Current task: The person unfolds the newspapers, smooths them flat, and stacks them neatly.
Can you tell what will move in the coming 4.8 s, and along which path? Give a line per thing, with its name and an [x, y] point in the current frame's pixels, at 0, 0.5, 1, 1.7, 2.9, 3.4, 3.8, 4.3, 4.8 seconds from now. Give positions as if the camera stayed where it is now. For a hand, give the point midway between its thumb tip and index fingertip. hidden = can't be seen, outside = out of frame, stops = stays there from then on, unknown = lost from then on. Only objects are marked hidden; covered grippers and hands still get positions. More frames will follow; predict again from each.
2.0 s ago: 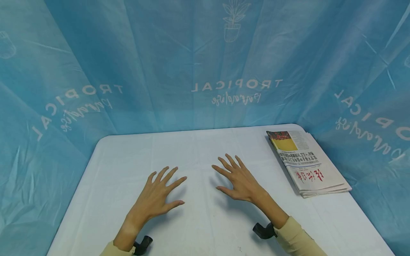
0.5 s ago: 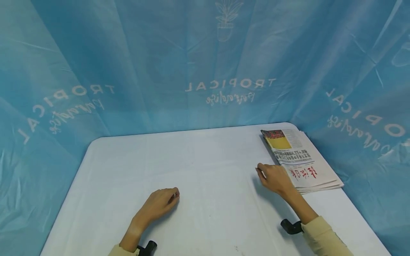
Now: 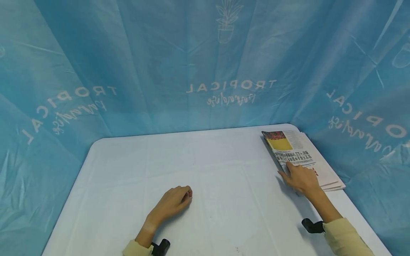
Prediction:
folded newspaper with red masthead and yellow photo: [299, 158] [299, 157] [295, 162] [273, 172] [230, 193] [221, 193] [205, 205] [197, 207] [194, 206]
left hand: [191, 198] [205, 195] [210, 191] [210, 191] [205, 179] [196, 182] [179, 188] [170, 193] [168, 186]
right hand: [284, 170] [289, 175] [285, 182] [261, 195] [212, 221] [210, 218] [215, 211] [219, 210] unknown

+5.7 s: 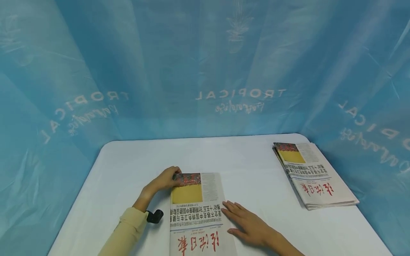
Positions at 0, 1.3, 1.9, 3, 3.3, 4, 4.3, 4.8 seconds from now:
folded newspaper with red masthead and yellow photo: [200, 212] [202, 209] [208, 208] [208, 214] stops
left hand: [183, 181] [190, 179] [189, 180] [178, 194] [170, 194] [161, 186] [160, 191] [162, 195]
right hand: [225, 221] [225, 209] [233, 209] [239, 207] [242, 206] [254, 208] [256, 207] [251, 195]

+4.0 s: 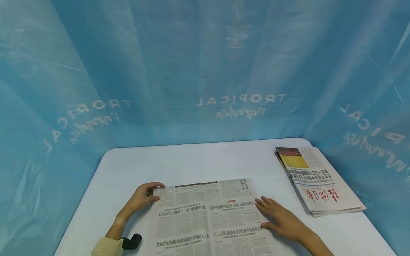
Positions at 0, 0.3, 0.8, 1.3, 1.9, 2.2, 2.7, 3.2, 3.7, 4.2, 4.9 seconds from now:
folded newspaper with red masthead and yellow photo: [209, 223] [209, 222] [210, 221] [210, 221] [210, 219] [209, 217] [207, 215] [209, 209] [209, 202] [206, 199] [206, 198]
left hand: [162, 193] [162, 198] [163, 202] [163, 203] [164, 203] [166, 203] [166, 202] [158, 200] [162, 192] [159, 194] [159, 201]
right hand: [257, 215] [259, 213] [254, 202] [252, 204] [252, 204] [252, 202] [249, 200] [252, 202] [255, 188] [251, 185] [251, 191]

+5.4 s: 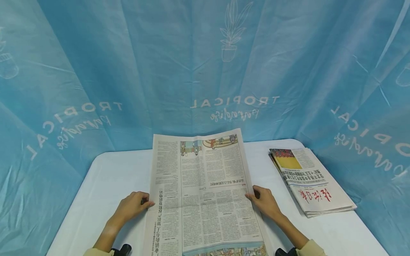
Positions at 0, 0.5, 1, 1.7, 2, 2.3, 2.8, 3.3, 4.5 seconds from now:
left hand: [152, 206] [151, 206] [151, 207] [167, 179] [212, 178] [236, 176] [242, 177] [241, 179] [228, 180]
right hand: [247, 196] [249, 197] [253, 208] [259, 213] [260, 212] [257, 212] [256, 214] [255, 213] [254, 205]

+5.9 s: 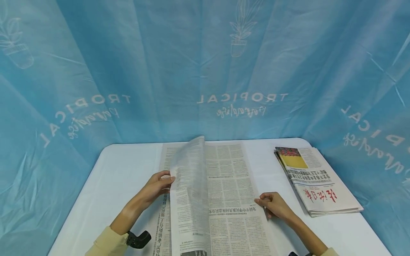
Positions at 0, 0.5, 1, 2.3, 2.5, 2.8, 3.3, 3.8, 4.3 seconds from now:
folded newspaper with red masthead and yellow photo: [208, 201] [206, 200] [198, 201] [186, 200] [186, 200] [187, 200] [181, 201] stops
left hand: [177, 177] [159, 186] [142, 191] [104, 200] [101, 201] [93, 200] [82, 203] stops
right hand: [257, 203] [260, 202] [266, 201] [277, 198] [280, 198] [283, 197] stops

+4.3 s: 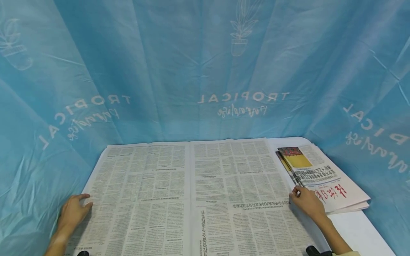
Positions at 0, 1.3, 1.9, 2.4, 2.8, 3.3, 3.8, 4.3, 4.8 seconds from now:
folded newspaper with red masthead and yellow photo: [319, 175] [319, 175] [319, 175] [319, 175] [319, 175] [320, 176] [317, 179] [308, 185] [294, 190]
left hand: [88, 201] [114, 191] [160, 183] [190, 186] [216, 192] [235, 195] stops
right hand: [294, 198] [293, 191] [306, 186] [308, 192] [312, 197] [312, 199] [308, 201] [297, 210] [280, 214]

